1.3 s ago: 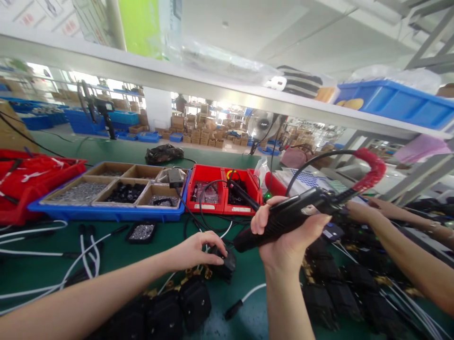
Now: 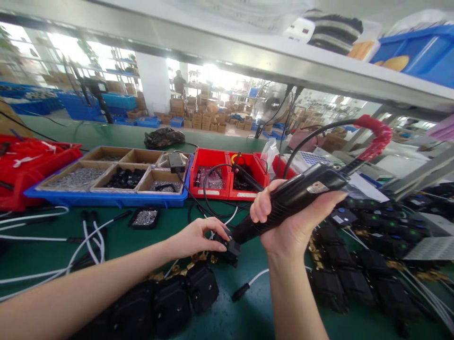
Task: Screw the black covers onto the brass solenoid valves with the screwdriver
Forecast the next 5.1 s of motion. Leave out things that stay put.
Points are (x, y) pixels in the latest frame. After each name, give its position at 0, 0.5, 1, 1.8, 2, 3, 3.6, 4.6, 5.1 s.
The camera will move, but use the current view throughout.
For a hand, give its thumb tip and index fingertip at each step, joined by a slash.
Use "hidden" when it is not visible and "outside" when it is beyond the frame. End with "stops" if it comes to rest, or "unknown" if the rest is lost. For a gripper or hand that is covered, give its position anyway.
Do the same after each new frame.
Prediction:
black electric screwdriver: (291, 200) (293, 203) (296, 207) (348, 220) (381, 264) (329, 273) (256, 240) (251, 235) (331, 318)
brass valve with black cover: (229, 250) (229, 251) (229, 251) (232, 254) (231, 262) (229, 273) stops
brass valve with black cover: (202, 286) (202, 286) (202, 286) (202, 286) (202, 286) (209, 262) (206, 264) (210, 263) (205, 278)
left hand: (229, 253)/(227, 244) (229, 253)/(228, 244) (229, 251)/(228, 243) (234, 270)/(234, 257) (237, 277)/(238, 270) (205, 282)/(209, 267) (196, 276)/(203, 258) (202, 274)/(207, 259) (194, 323)/(217, 273)
right hand: (357, 190)/(270, 192) (369, 200)/(268, 200) (358, 199)/(272, 195) outside/(314, 209) unknown

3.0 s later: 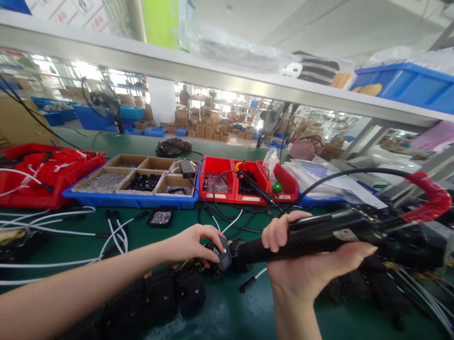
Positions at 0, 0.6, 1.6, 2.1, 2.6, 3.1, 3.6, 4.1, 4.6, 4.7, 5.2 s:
black electric screwdriver: (312, 234) (265, 212) (261, 210) (309, 249) (333, 306) (258, 227) (209, 198) (195, 197) (185, 195) (183, 197) (209, 219)
brass valve with black cover: (220, 255) (218, 256) (222, 255) (219, 267) (219, 270) stops
brass valve with black cover: (190, 289) (190, 289) (190, 289) (190, 289) (189, 291) (197, 264) (194, 262) (195, 264) (195, 263) (196, 266) (195, 271)
left hand: (220, 265)/(222, 255) (213, 259)/(217, 247) (218, 258)/(220, 249) (214, 295)/(230, 259) (179, 319)/(198, 299) (188, 265)/(197, 255) (179, 264)/(189, 251) (180, 263)/(191, 249) (179, 263)/(193, 250) (179, 263)/(192, 250) (172, 284)/(193, 253)
right hand: (389, 251)/(289, 223) (308, 218)/(243, 209) (301, 216)/(240, 213) (381, 283)/(284, 230) (402, 325)/(308, 270) (326, 242)/(239, 218) (233, 186)/(200, 194) (216, 185)/(187, 199) (200, 181)/(176, 200) (196, 184)/(176, 204) (249, 226)/(194, 217)

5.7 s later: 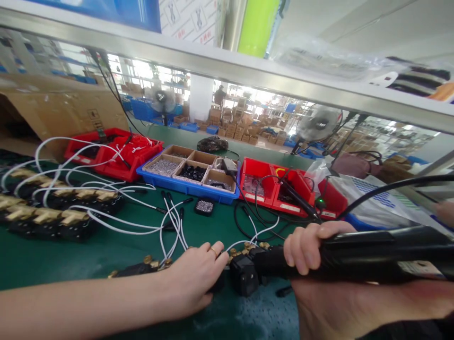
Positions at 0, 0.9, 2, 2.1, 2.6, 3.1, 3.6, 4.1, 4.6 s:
black electric screwdriver: (358, 257) (263, 187) (230, 180) (230, 181) (268, 201) (279, 231) (280, 227) (236, 202) (222, 202)
brass valve with black cover: (218, 280) (219, 244) (217, 245) (217, 245) (213, 256) (210, 265) stops
brass valve with black cover: (188, 275) (188, 275) (188, 275) (188, 275) (188, 275) (189, 261) (191, 248) (192, 242) (190, 240)
left hand: (209, 299)/(224, 265) (220, 234)/(222, 230) (219, 235)/(221, 232) (219, 235)/(221, 233) (210, 263)/(223, 238) (190, 298)/(206, 262) (194, 264)/(203, 236) (193, 228)/(197, 228) (192, 231)/(198, 227)
right hand: outside/(324, 244) (293, 175)/(250, 185) (251, 172)/(219, 184) (246, 172)/(218, 189) (329, 201)/(251, 198) (366, 253)/(264, 226) (342, 222)/(262, 220) (268, 181)/(228, 196) (250, 178)/(218, 194)

